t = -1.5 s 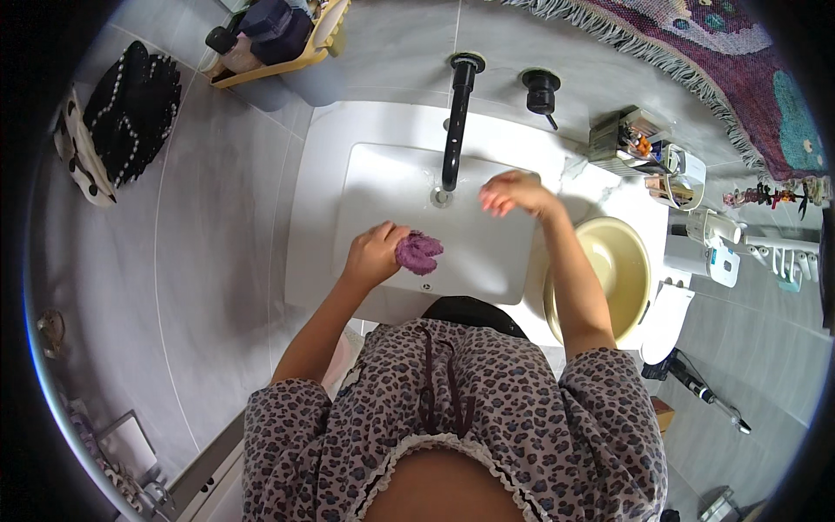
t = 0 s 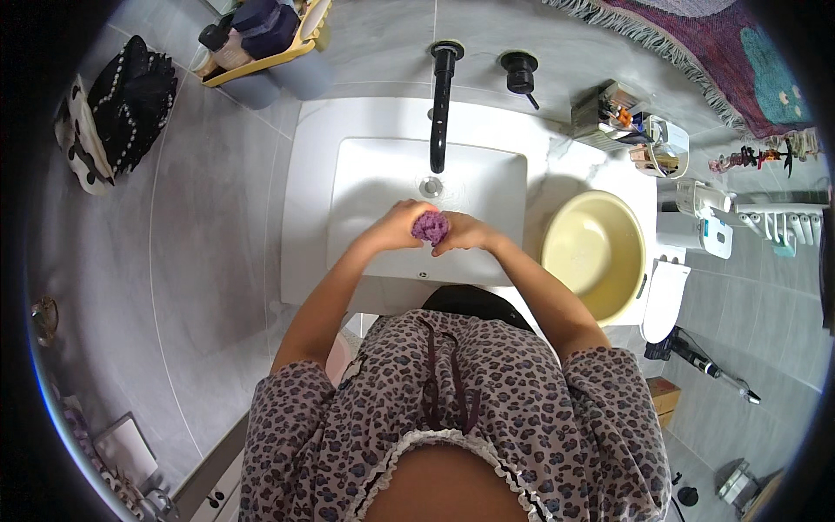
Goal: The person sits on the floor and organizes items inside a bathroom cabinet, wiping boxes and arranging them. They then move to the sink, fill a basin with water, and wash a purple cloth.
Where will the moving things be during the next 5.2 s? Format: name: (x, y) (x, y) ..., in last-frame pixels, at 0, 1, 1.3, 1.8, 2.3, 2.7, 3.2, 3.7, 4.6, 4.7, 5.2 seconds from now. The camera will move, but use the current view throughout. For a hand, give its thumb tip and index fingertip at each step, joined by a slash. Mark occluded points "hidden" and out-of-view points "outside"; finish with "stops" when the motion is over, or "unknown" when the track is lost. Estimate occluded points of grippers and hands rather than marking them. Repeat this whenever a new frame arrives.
purple ribbed cloth: (431, 227) (363, 255) (366, 245) (380, 212) (437, 222) (429, 240) (430, 245) (436, 217) (424, 160) (433, 164) (448, 148)
left hand: (424, 232)/(432, 210) (352, 251)/(348, 248) (354, 242)/(351, 237) (374, 221)/(369, 206) (413, 249)/(395, 229) (326, 216)/(398, 201) (343, 261)/(380, 250) (316, 239)/(316, 228) (288, 168)/(270, 149) (279, 166)/(265, 152) (334, 120)/(341, 113)
right hand: (437, 248)/(439, 235) (428, 205)/(445, 184) (424, 206)/(441, 185) (415, 213)/(410, 197) (452, 180)/(448, 185) (528, 145)/(478, 172) (500, 200)/(480, 184) (543, 163)/(534, 161) (571, 127)/(556, 105) (582, 117)/(567, 102) (544, 91)/(537, 92)

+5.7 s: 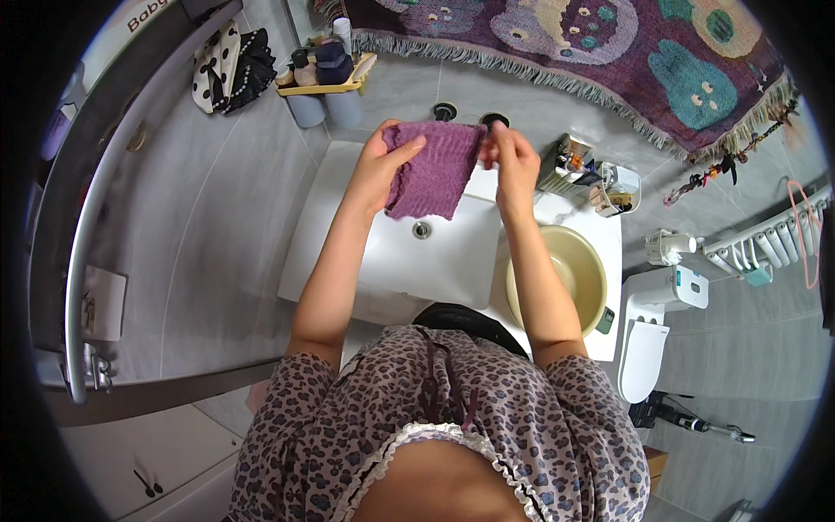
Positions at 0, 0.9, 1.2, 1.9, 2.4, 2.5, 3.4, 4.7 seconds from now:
purple ribbed cloth: (432, 168) (440, 213) (421, 213) (432, 217) (431, 173) (438, 169) (457, 158) (453, 173)
left hand: (418, 140)/(415, 129) (397, 205)/(415, 204) (430, 204)/(433, 200) (411, 199)/(437, 185) (427, 153)/(430, 143) (434, 140)/(434, 130) (448, 134)/(447, 115) (426, 147)/(431, 143)
right hand: (491, 129)/(473, 136) (477, 182)/(470, 174) (466, 197)/(457, 170) (488, 205)/(483, 199) (487, 185)/(476, 177) (481, 183)/(472, 172) (470, 143)/(468, 126) (494, 175)/(459, 177)

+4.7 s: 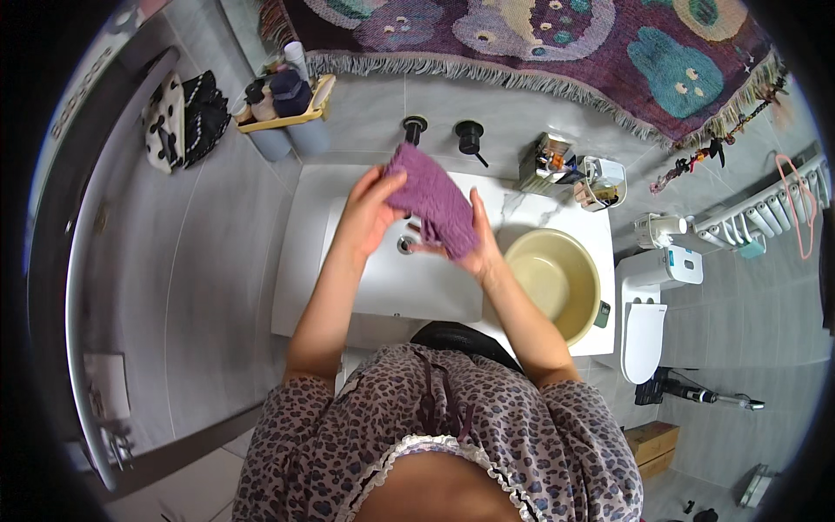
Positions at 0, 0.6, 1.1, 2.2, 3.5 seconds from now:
purple ribbed cloth: (431, 198) (415, 145) stops
left hand: (399, 174)/(404, 168) (385, 151)/(391, 151) (396, 152)/(402, 152) (448, 274)/(445, 267) (424, 432)/(425, 425)
right hand: (474, 190)/(438, 195) (434, 152)/(431, 150) (431, 161)/(425, 162) (626, 317)/(624, 310) (514, 283)/(509, 258)

